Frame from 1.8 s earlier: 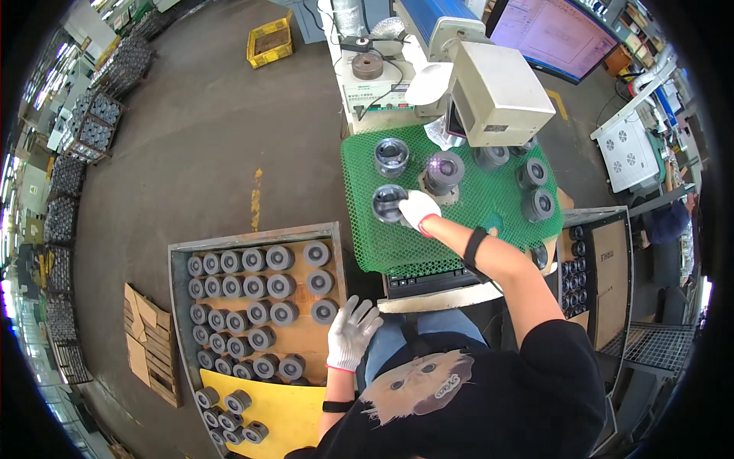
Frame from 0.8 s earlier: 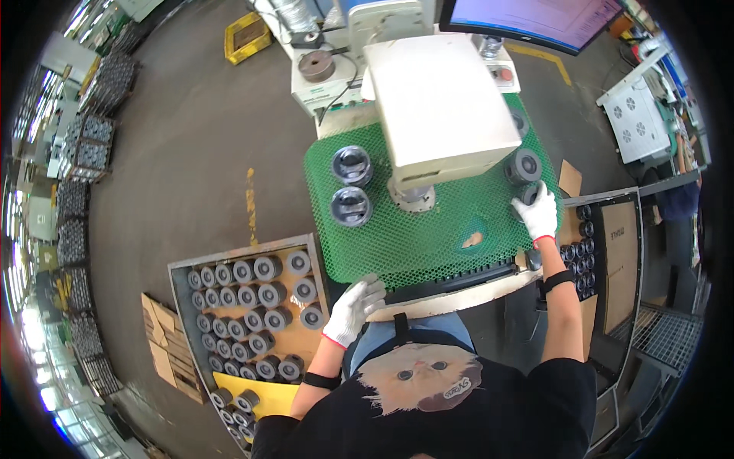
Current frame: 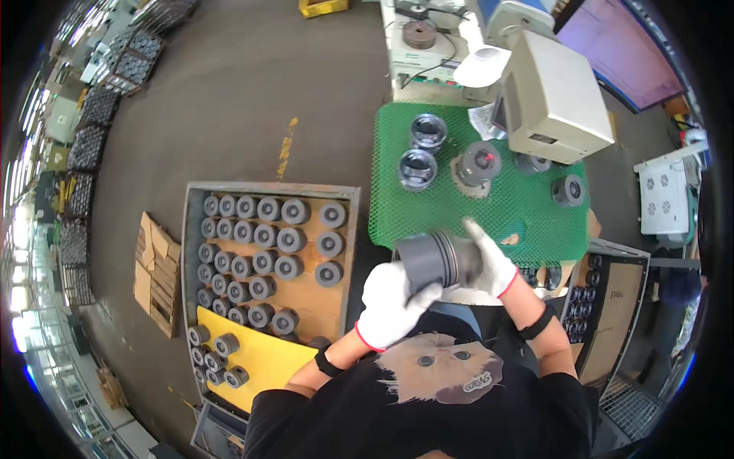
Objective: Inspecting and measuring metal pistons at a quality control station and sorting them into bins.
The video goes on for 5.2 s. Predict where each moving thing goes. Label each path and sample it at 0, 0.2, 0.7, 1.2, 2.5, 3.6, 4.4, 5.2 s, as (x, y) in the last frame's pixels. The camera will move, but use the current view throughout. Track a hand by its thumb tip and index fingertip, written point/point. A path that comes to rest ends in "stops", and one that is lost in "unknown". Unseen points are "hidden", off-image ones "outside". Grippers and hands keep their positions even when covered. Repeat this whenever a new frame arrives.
gray metal piston: (479, 163) (479, 163) (475, 150) (363, 296) (379, 299) (410, 211) stops
gray metal piston: (436, 259) (466, 264) (525, 231) (475, 156) (483, 164) stops
gray metal piston: (568, 190) (568, 190) (568, 190) (568, 190) (568, 190) (568, 190) (457, 267) (471, 259)
left hand: (445, 286)/(431, 278) (466, 296)/(454, 277) (485, 172)/(467, 145) (365, 295)/(351, 277) (373, 283)/(387, 280) (385, 262)/(397, 266) (441, 297)/(443, 263) (447, 239)/(456, 245)
right hand: (467, 217)/(426, 239) (484, 232)/(450, 246) (535, 216)/(527, 212) (459, 161)/(476, 144) (443, 283)/(447, 265) (495, 220)/(502, 217) (471, 239)/(450, 242) (481, 238)/(463, 235)

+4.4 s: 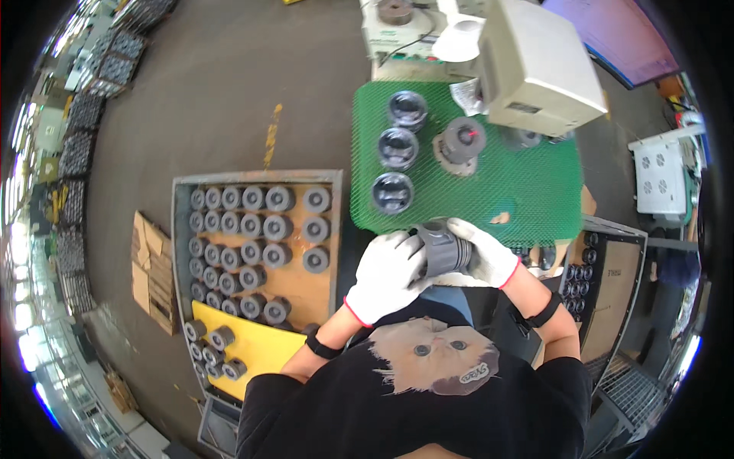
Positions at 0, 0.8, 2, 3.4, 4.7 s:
gray metal piston: (463, 139) (463, 139) (352, 287) (384, 271) (438, 203)
gray metal piston: (443, 250) (458, 241) (457, 135) (461, 142) (461, 142)
left hand: (428, 282)/(428, 247) (432, 221)/(442, 228) (353, 284)/(346, 268) (379, 263)/(387, 241) (384, 251)/(394, 251)
right hand: (456, 221)/(435, 225) (467, 220)/(449, 217) (445, 144)/(462, 118) (432, 266)/(432, 244) (515, 137)/(520, 119)

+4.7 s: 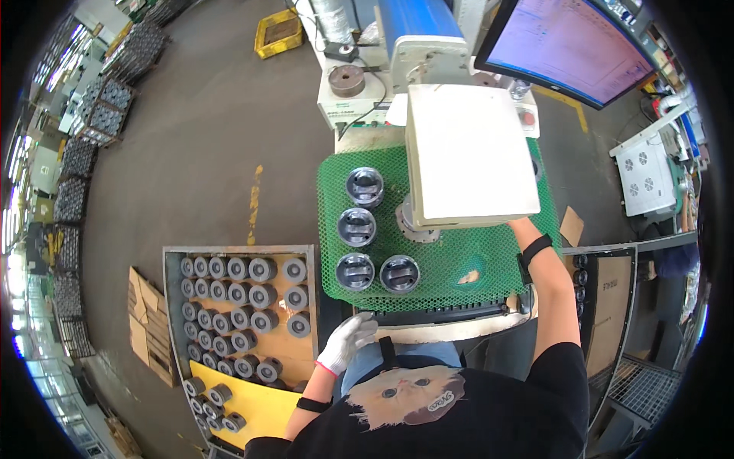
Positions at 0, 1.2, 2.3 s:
gray metal piston: (413, 218) (413, 218) (334, 339)
gray metal piston: hidden (382, 345) (412, 205)
left hand: (356, 318)/(368, 315) (384, 316)/(404, 317) (334, 338)/(328, 317)
right hand: (480, 187)/(484, 166) (403, 334)/(399, 296) (410, 214)/(419, 185)

